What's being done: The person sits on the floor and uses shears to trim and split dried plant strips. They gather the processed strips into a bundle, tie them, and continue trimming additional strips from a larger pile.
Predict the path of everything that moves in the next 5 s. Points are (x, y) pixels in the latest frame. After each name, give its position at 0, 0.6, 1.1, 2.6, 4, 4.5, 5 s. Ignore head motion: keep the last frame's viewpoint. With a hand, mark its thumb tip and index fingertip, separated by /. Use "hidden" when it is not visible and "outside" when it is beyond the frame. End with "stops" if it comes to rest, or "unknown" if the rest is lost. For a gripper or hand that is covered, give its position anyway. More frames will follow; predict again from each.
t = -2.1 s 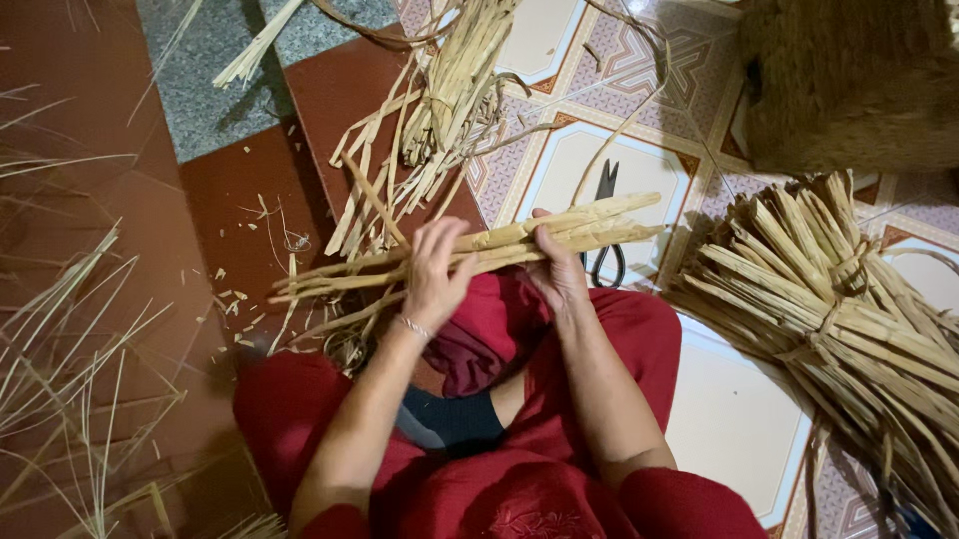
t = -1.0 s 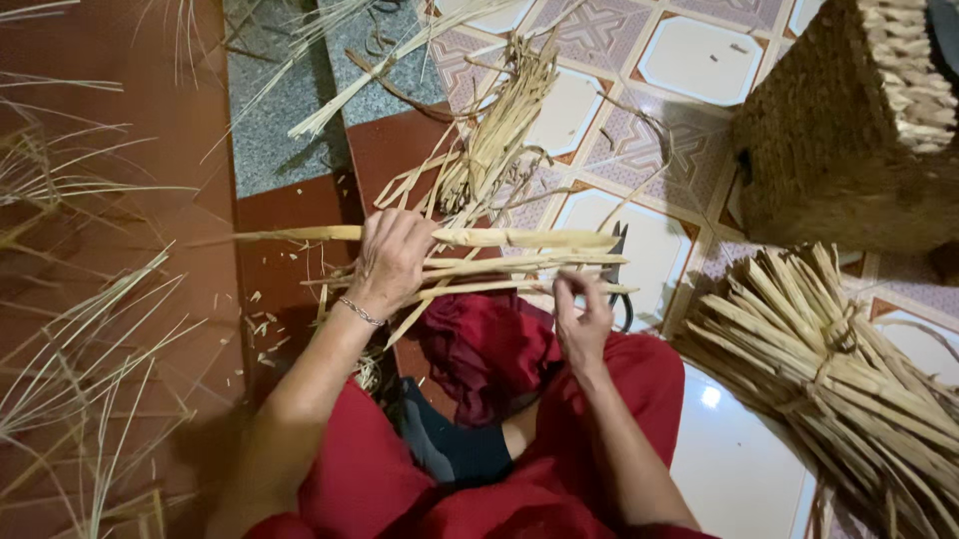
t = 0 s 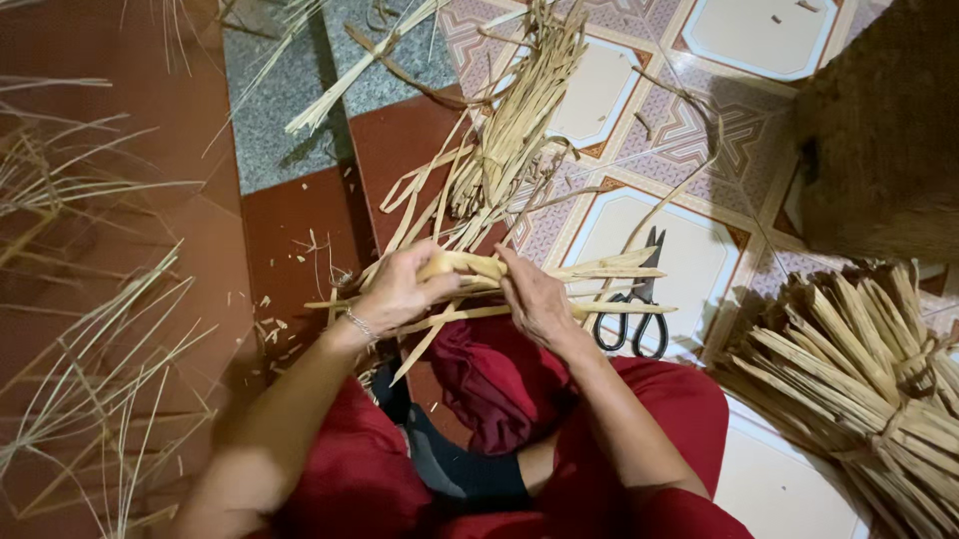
long wide dried stalk: (454, 264) (479, 283) (461, 275) (516, 275) (494, 254) (502, 276) (512, 280)
left hand: (455, 276)/(446, 270) (469, 284)/(465, 298) (463, 279)/(466, 266) (525, 279)/(524, 275) (481, 251)/(491, 239) (508, 285)/(506, 280) (497, 280)/(497, 283)
right hand: (507, 280)/(501, 258) (517, 282)/(516, 277) (520, 286)/(516, 281) (528, 284)/(529, 270) (550, 282)/(555, 282) (546, 282)/(547, 271) (550, 284)/(552, 286)

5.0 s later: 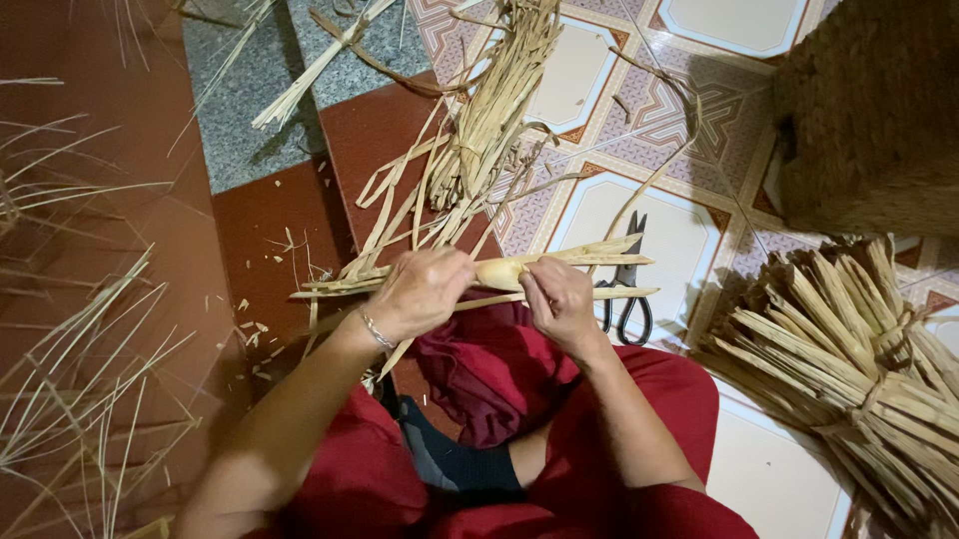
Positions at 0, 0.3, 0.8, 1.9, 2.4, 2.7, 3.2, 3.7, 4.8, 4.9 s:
long wide dried stalk: (482, 273) (481, 266) (476, 271) (483, 283) (483, 259) (501, 257) (477, 312) (488, 280) (456, 268) (502, 232)
left hand: (467, 273)/(468, 276) (480, 278)/(477, 275) (466, 269)/(465, 266) (484, 286)/(484, 279) (475, 278)/(477, 261) (469, 294)/(470, 263) (479, 311)/(469, 309) (451, 297)/(445, 296) (435, 268)/(437, 266) (421, 264)/(422, 236)
right hand: (521, 274)/(523, 276) (516, 271)/(516, 253) (518, 278)/(516, 271) (496, 295)/(496, 289) (558, 260)/(554, 247) (578, 225)/(547, 230) (603, 214)/(580, 234) (596, 210)/(570, 220) (610, 222)/(575, 221) (664, 221)/(630, 212)

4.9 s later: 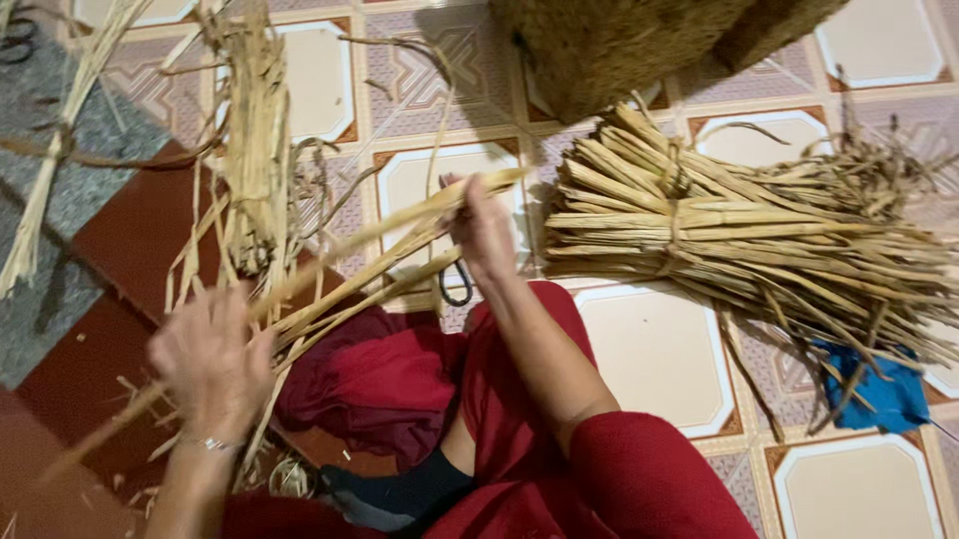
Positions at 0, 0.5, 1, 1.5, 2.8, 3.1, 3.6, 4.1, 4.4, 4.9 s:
long wide dried stalk: (322, 264) (639, 79) (443, 126) (416, 113) stops
pointed dried stalk: (375, 296) (375, 296) (391, 303) (351, 279) (332, 294) (321, 291) (362, 297) (366, 298) (365, 296) (286, 324)
left hand: (270, 326)/(255, 298) (370, 328)/(362, 301) (430, 291)/(427, 279) (391, 262)/(391, 248) (361, 288)/(361, 287) (341, 277)/(344, 273) (381, 294)/(377, 273) (401, 287)/(391, 271) (392, 276)/(387, 276) (343, 296)/(332, 280)
right hand: (479, 177)/(449, 179) (714, 133)/(699, 92) (548, 172)/(528, 163) (477, 183)/(458, 186) (398, 277)/(389, 266) (402, 278)/(399, 281) (403, 268)/(398, 262) (402, 277)/(393, 267) (400, 277)/(395, 272) (450, 221)/(439, 205)

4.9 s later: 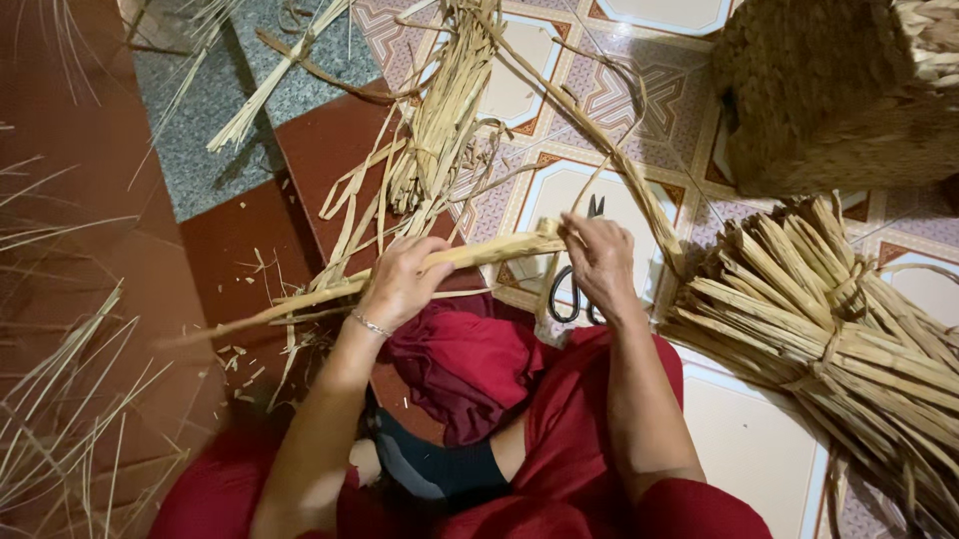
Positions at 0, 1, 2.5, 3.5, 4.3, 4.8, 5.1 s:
pointed dried stalk: (412, 266) (465, 263) (480, 268) (443, 274) (479, 271) (491, 270) (491, 270)
left hand: (452, 266)/(447, 249) (477, 269)/(470, 260) (496, 262)/(495, 256) (466, 271)/(464, 280) (484, 281)/(479, 274) (502, 276)/(501, 260) (505, 268)/(500, 265)
right hand: (569, 237)/(564, 220) (511, 266)/(505, 253) (512, 268)/(510, 262) (514, 257)/(515, 250) (506, 265)/(506, 257) stops

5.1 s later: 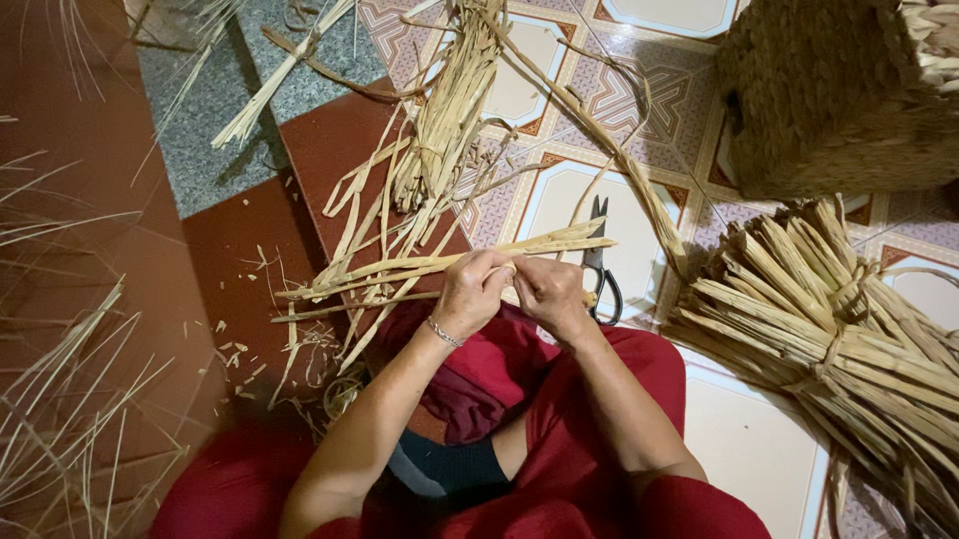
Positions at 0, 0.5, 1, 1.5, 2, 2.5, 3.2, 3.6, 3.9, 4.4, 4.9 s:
pointed dried stalk: (494, 269) (451, 244) (520, 135) (521, 158) stops
slender dried stalk: (524, 250) (524, 250) (524, 250) (493, 228) (314, 188) (423, 249) (442, 258) (450, 261) (456, 263) (452, 248) (549, 139)
left hand: (509, 267)/(503, 264) (440, 229)/(438, 237) (485, 243)/(485, 239) (473, 253)/(481, 247) (406, 226)/(416, 208) (437, 273)/(435, 277) (452, 275)/(452, 272) (465, 280)/(472, 263) (469, 279)/(471, 264) (447, 248)/(450, 248) (400, 231)/(409, 202)
right hand: (512, 269)/(511, 258) (529, 269)/(531, 248) (683, 204)/(683, 201) (614, 208)/(614, 190) (484, 244)/(481, 248) (476, 257)/(475, 249) (477, 264)/(474, 263) (477, 268)/(474, 261) (479, 269)/(477, 263) (477, 265)/(474, 255) (594, 187)/(584, 183)

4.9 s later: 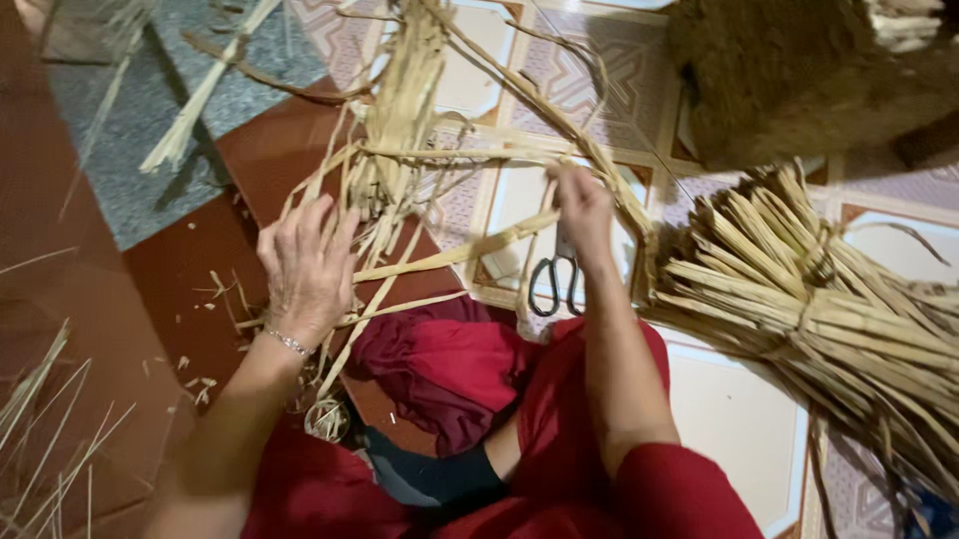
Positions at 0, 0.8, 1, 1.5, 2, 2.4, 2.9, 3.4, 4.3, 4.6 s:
slender dried stalk: (502, 138) (574, 97) (565, 105) stops
flat tapered dried stalk: (427, 262) (425, 253) (414, 250) (308, 279) (362, 292) (328, 279) (369, 290) (324, 297) (364, 301) (364, 296)
left hand: (354, 252)/(360, 221) (434, 258)/(438, 246) (427, 251)/(436, 232) (362, 275)/(359, 251) (373, 281)/(376, 288) (363, 270)/(365, 258) (395, 299)/(395, 299) (385, 275)/(382, 277) (416, 283)/(411, 284) (407, 272)/(410, 276)
right hand: (556, 182)/(545, 178) (594, 200)/(616, 169) (519, 241)/(518, 201) (434, 259)/(437, 252) (435, 283)/(431, 281) (420, 296)/(416, 296) (420, 279)/(415, 274) (428, 280)/(423, 281) (425, 291)/(419, 284) (424, 287)/(415, 269)

